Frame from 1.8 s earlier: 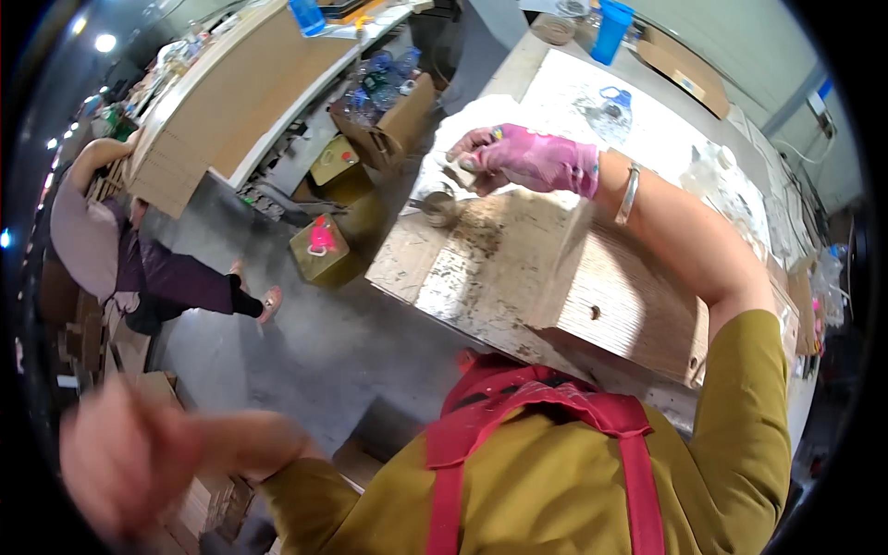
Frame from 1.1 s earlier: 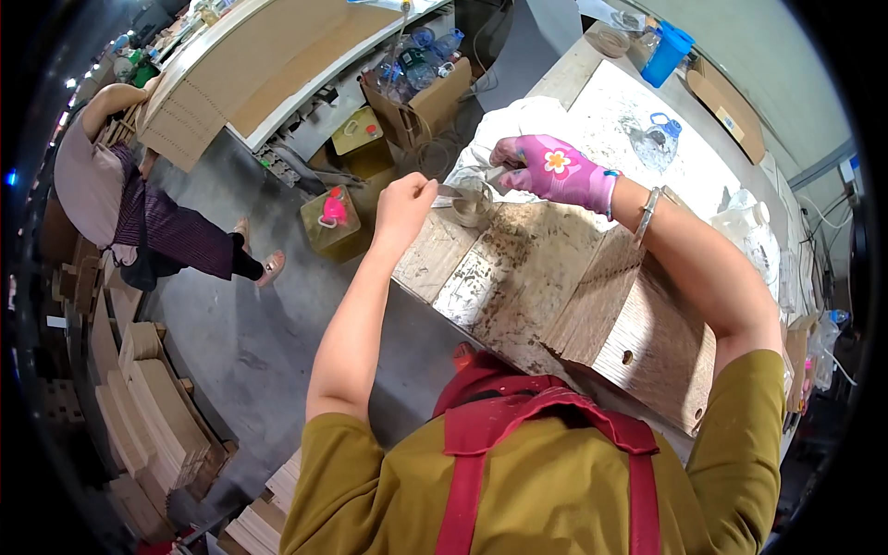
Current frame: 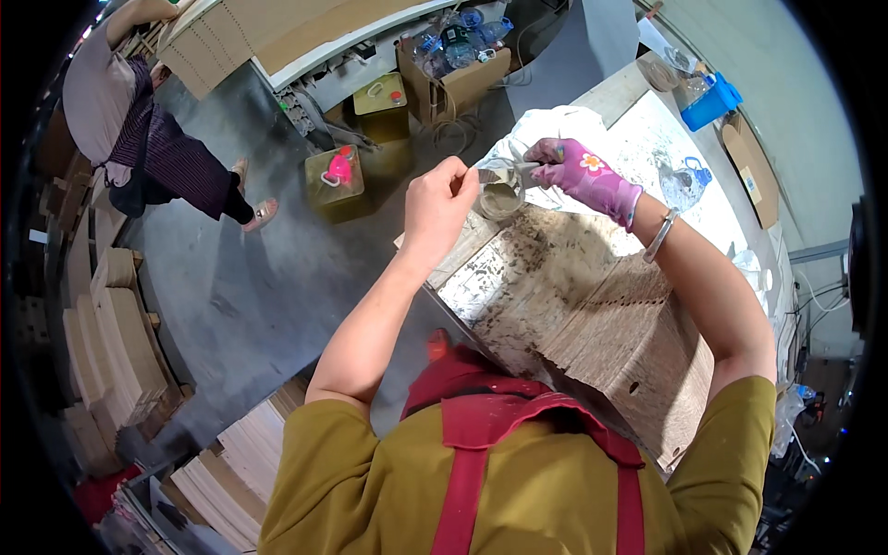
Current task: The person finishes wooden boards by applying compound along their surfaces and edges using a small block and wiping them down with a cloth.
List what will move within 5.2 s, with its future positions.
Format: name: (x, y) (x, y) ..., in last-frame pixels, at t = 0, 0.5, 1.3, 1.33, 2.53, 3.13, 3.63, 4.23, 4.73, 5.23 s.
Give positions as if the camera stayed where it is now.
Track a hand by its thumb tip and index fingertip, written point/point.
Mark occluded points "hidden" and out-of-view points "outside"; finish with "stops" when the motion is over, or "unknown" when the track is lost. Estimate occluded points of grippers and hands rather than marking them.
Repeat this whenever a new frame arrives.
small grey applicator block: (526, 171) (528, 165) (525, 149) (527, 149) (774, 335) (777, 375) (732, 230) (700, 229) (736, 322) (756, 413)
stained cream wiping cloth: hidden hidden hidden hidden (727, 448) (693, 416) (681, 398) (682, 398) (661, 374) (644, 323)
thin metal scraper blade: (488, 176) (495, 177) (499, 182) (497, 182) (497, 199) (497, 199) (497, 199) (497, 199) hidden hidden
left hand: (474, 172)/(462, 187) (489, 183)/(474, 191) (493, 181)/(477, 187) (489, 179)/(474, 185) (667, 474)/(702, 454) (682, 424)/(691, 394) (646, 398)/(697, 386) (640, 396)/(687, 395) (636, 381)/(670, 359) (649, 331)/(657, 288)
right hand: (534, 173)/(527, 162) (533, 166)/(527, 158) (536, 145)/(520, 141) (539, 144)/(519, 139) (784, 353)/(779, 321) (787, 384)/(786, 359) (742, 242)/(734, 211) (706, 234)/(698, 207) (738, 328)/(736, 304) (754, 418)/(759, 400)

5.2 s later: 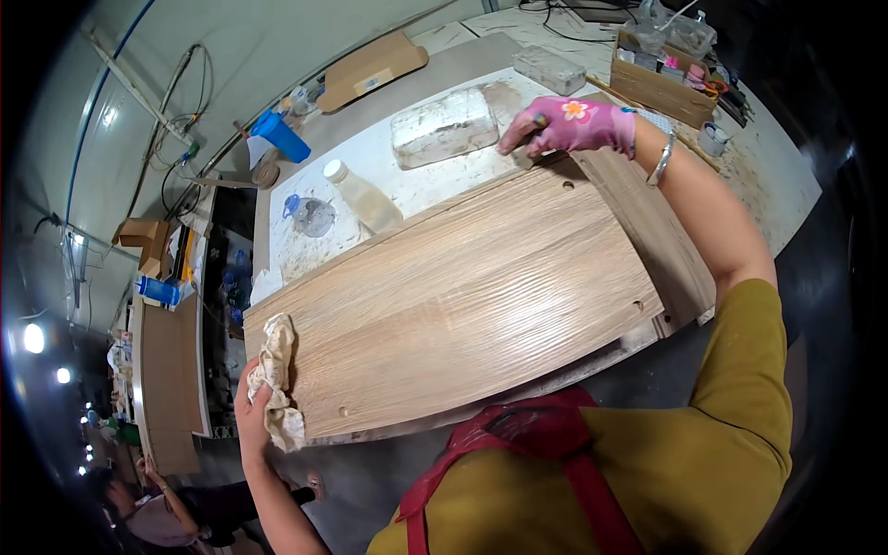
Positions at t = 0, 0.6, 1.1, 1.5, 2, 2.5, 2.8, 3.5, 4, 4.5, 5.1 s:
small grey applicator block: (524, 154) (462, 316) (277, 436) (287, 433) (382, 418) (385, 418) (441, 412) (672, 300) (606, 196) (593, 201) (590, 197)
stained cream wiping cloth: (279, 377) (288, 328) (294, 326) (295, 324) (284, 338) (281, 336) (282, 335) (272, 333) (647, 306) (620, 328) (274, 429)
light oak wooden board: (451, 298) (444, 287) (463, 267) (465, 269) (441, 276) (451, 280) (457, 290) (456, 267) (437, 281) stops
left hand: (267, 387)/(261, 362) (283, 333)/(276, 303) (287, 326)/(275, 294) (287, 324)/(276, 293) (276, 334)/(266, 303) (272, 339)/(264, 310) (271, 335)/(263, 306) (265, 337)/(255, 306) (602, 320)/(637, 279) (605, 348)/(622, 313) (271, 458)/(256, 431)
right hand: (532, 159)/(503, 151) (478, 333)/(458, 289) (298, 445)/(260, 434) (305, 439)/(275, 430) (401, 425)/(371, 418) (393, 423)/(378, 417) (442, 420)/(443, 404) (668, 309)/(685, 296) (643, 198)/(611, 181) (603, 191)/(580, 179) (609, 192)/(587, 173)

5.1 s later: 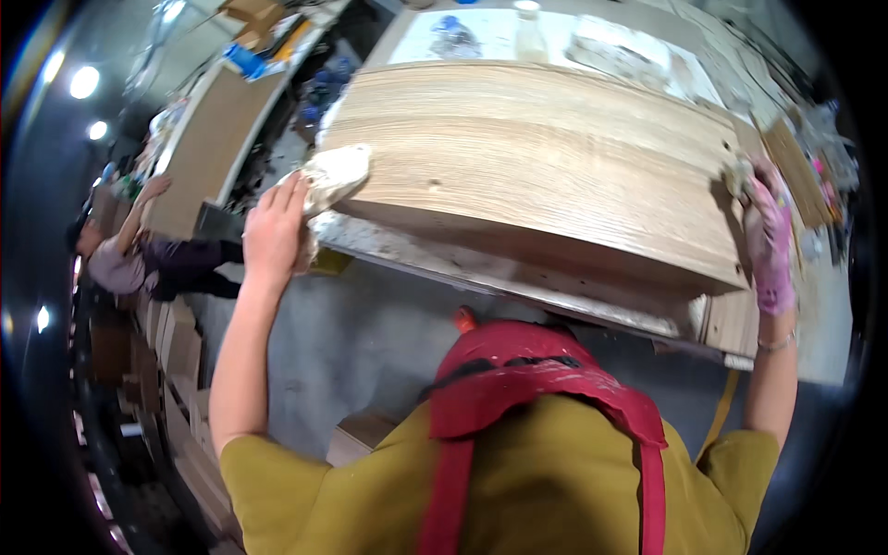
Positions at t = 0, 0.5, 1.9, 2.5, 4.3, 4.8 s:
small grey applicator block: (737, 178) (748, 184) (758, 239) (739, 225) (833, 142) (779, 174)
stained cream wiping cloth: (327, 183) (358, 187) (409, 89) (722, 153) (266, 117) (279, 212)
light oak wooden board: (548, 160) (566, 150) (558, 199) (558, 199) (547, 111) (574, 217)
left hand: (300, 213)/(307, 175) (323, 214)/(336, 181) (419, 66)/(418, 64) (747, 136)/(738, 133) (244, 56)/(256, 46) (262, 162)/(268, 141)
right hand: (753, 183)/(743, 159) (764, 190)/(755, 164) (770, 255)/(771, 229) (748, 237)/(751, 215) unknown

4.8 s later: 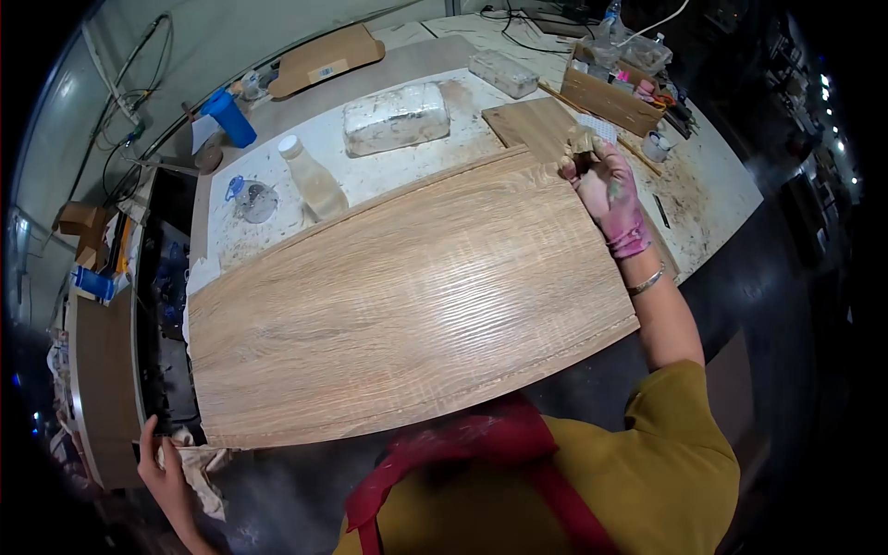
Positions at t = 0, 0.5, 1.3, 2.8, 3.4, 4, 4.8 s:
small grey applicator block: (580, 143) (559, 137) (238, 209) (378, 188) (577, 141) (523, 262) (235, 451)
stained cream wiping cloth: (204, 472) (212, 371) (237, 393) (239, 390) (219, 373) (219, 316) (229, 307)
light oak wooden board: (423, 305) (417, 290) (393, 286) (393, 286) (393, 286) (394, 265) (416, 245)
left hand: (162, 440)/(152, 417) (186, 360)/(173, 345) (247, 364)/(246, 349) (236, 360)/(234, 355) (212, 336)/(208, 332) (213, 283)/(209, 276) (219, 277)/(216, 267)
right hand: (600, 139)/(588, 131) (567, 134)/(554, 130) (234, 207)/(239, 190) (383, 191)/(366, 180) (583, 155)/(564, 137) (526, 276)/(533, 226) (249, 453)/(230, 453)

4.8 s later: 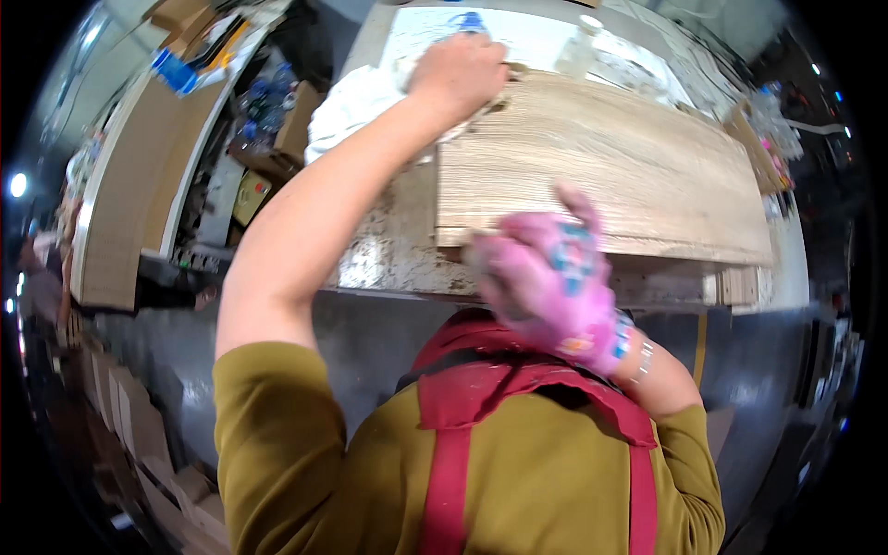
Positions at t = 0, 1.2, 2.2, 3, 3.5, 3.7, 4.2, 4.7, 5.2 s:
small grey applicator block: (476, 253) (694, 262) (778, 213) (748, 171) (749, 180) (750, 179) (752, 176) (759, 181) (744, 141)
stained cream wiping cloth: (479, 104) (437, 110) (528, 83) (574, 247) (509, 192) (396, 172) (552, 86) (718, 137) (371, 136)
light oak wooden board: (610, 166) (594, 183) (603, 180) (594, 176) (598, 180) (618, 183) (665, 181) (677, 184) (665, 172)
left hand: (501, 69)/(493, 60) (461, 70)/(456, 62) (539, 52)/(539, 52) (577, 246)/(591, 215) (494, 186)/(497, 153) (390, 152)/(392, 125) (563, 80)/(559, 75) (729, 120)/(734, 116) (417, 80)/(384, 101)
right hand: (487, 264)/(483, 249) (691, 265)/(700, 255) (786, 215)/(778, 201) (764, 174)/(747, 153) (762, 179)/(747, 162) (763, 180)/(749, 161) (765, 180)/(751, 160) (773, 186)/(760, 162) (756, 145)/(751, 133)

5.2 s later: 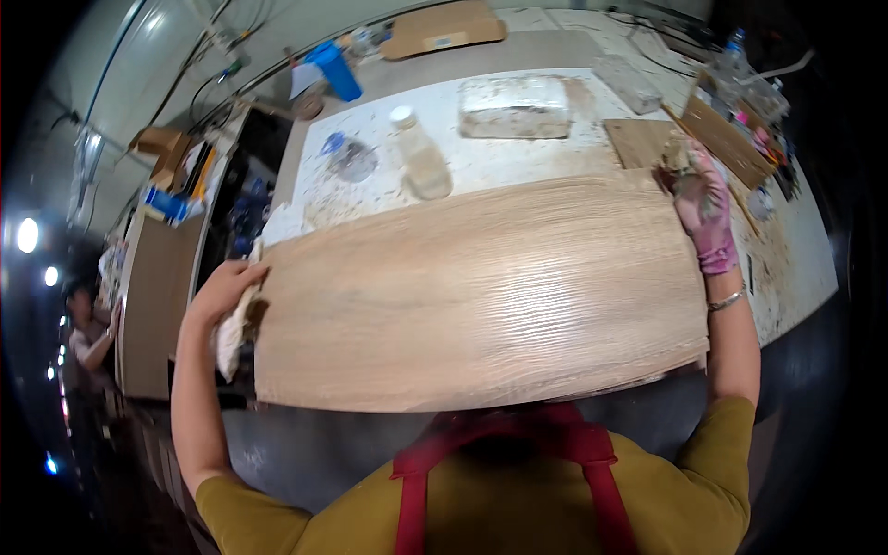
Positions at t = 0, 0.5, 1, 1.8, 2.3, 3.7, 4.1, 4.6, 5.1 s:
small grey applicator block: (676, 157) (718, 117) (848, 206) (803, 403) hidden (723, 235) (487, 190) (493, 185) (504, 119)
stained cream wiping cloth: (240, 319) (224, 315) (170, 206) (568, 69) (540, 108) (416, 320) (469, 321) (492, 276) (497, 289)
light oak wooden board: (486, 291) (430, 289) (507, 147) (743, 263) (701, 265) (670, 207) (670, 207) (670, 207) hidden
left hand: (258, 265)/(251, 281) (216, 249)/(228, 255) (147, 113)/(158, 87) (656, 116)/(652, 102) (591, 133)/(597, 124) (444, 300)/(444, 263) (465, 352)/(468, 295) (427, 408)/(431, 363) (204, 364)/(210, 363)
right hand: (695, 156)/(686, 140) (744, 128)/(726, 104) (840, 236)/(847, 203) (809, 419)/(818, 404) (709, 412)/(710, 400) (730, 244)/(729, 212) (503, 179)/(487, 163) (500, 175)/(488, 164) (520, 106)/(492, 98)

